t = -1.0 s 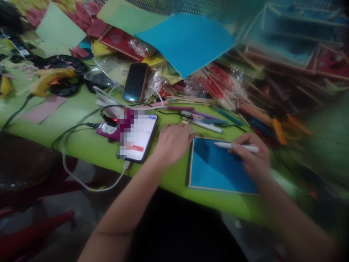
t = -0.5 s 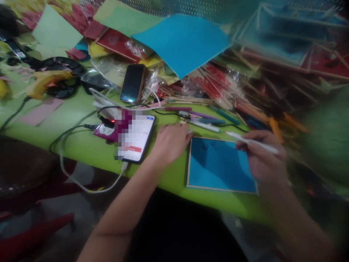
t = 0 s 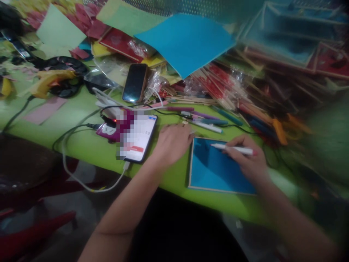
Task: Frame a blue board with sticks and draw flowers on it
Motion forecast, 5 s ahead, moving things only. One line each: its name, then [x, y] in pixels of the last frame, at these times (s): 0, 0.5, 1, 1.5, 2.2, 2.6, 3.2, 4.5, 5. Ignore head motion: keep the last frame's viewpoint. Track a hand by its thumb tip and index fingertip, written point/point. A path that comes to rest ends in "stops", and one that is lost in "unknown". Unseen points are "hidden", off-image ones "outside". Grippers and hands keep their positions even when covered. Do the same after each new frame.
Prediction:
white marker with red end: [234, 149] [233, 149] [231, 151] [231, 151] [230, 150] [239, 147] stops
right hand: [224, 147]/[228, 147] [225, 147]/[228, 148] [223, 150]/[226, 151] [223, 150]/[225, 152] [221, 148]/[225, 150] [231, 143]/[234, 146] stops

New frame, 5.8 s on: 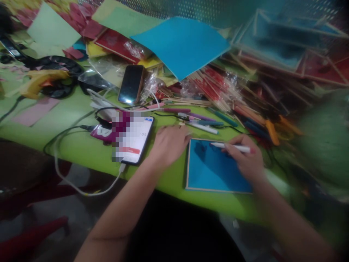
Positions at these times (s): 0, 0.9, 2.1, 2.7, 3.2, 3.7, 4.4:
white marker with red end: [232, 147] [239, 148] stops
right hand: [225, 143]/[228, 147] [232, 144]/[235, 148] [231, 145]/[234, 149] [229, 146]/[233, 150] [233, 144]/[236, 148] [233, 144]/[236, 148] [231, 144]/[231, 145]

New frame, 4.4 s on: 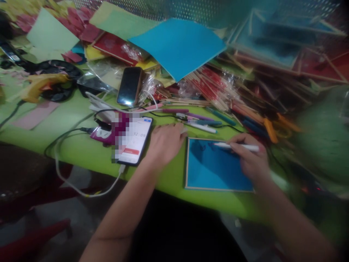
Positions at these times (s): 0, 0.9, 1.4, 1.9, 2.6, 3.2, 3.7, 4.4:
white marker with red end: [237, 146] [232, 146] [230, 145] [232, 145] [234, 145] [233, 145] [232, 146] [229, 146]
right hand: [229, 143]/[229, 144] [223, 143]/[227, 146] [222, 142]/[227, 146] [224, 142]/[227, 145] [226, 141]/[229, 145] [225, 141]/[229, 145] [224, 142]/[227, 146] [221, 143]/[224, 146]

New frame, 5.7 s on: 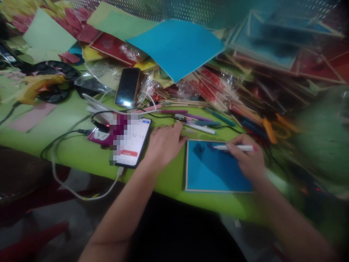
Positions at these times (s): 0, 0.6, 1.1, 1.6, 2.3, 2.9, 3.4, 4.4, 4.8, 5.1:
white marker with red end: [234, 148] [236, 148] [237, 147] [236, 147] [235, 148] [234, 149] [228, 152] [223, 153] stops
right hand: [226, 143]/[230, 147] [227, 144]/[231, 148] [228, 141]/[232, 148] [228, 143]/[232, 148] [227, 143]/[231, 148] [225, 144]/[229, 149] [221, 151]/[221, 150] [217, 152]/[219, 153] stops

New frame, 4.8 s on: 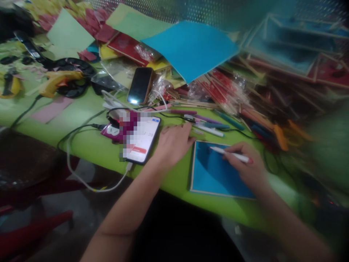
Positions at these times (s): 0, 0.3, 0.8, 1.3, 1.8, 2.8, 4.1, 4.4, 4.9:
left hand: [192, 137]/[188, 137] [192, 137]/[188, 137] [192, 137]/[188, 137] [191, 136]/[188, 137] [191, 137]/[188, 137] [191, 136]/[188, 136] [190, 166]/[198, 157] stops

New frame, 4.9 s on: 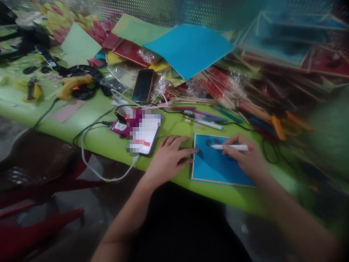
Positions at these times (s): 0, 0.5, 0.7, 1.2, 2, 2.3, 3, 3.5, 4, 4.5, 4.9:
white marker with red end: [231, 147] [235, 152] [234, 148] [230, 147] [231, 150] [233, 153] [235, 152] [237, 143] [236, 143] [236, 150] [235, 152]
right hand: [223, 145]/[226, 147] [223, 150]/[229, 152] [224, 146]/[229, 148] [221, 144]/[226, 146] [222, 148]/[226, 151] [223, 151]/[229, 155] [224, 150]/[229, 153] [227, 140]/[233, 143] [228, 140]/[232, 143] [225, 147]/[231, 151] [225, 150]/[230, 153]

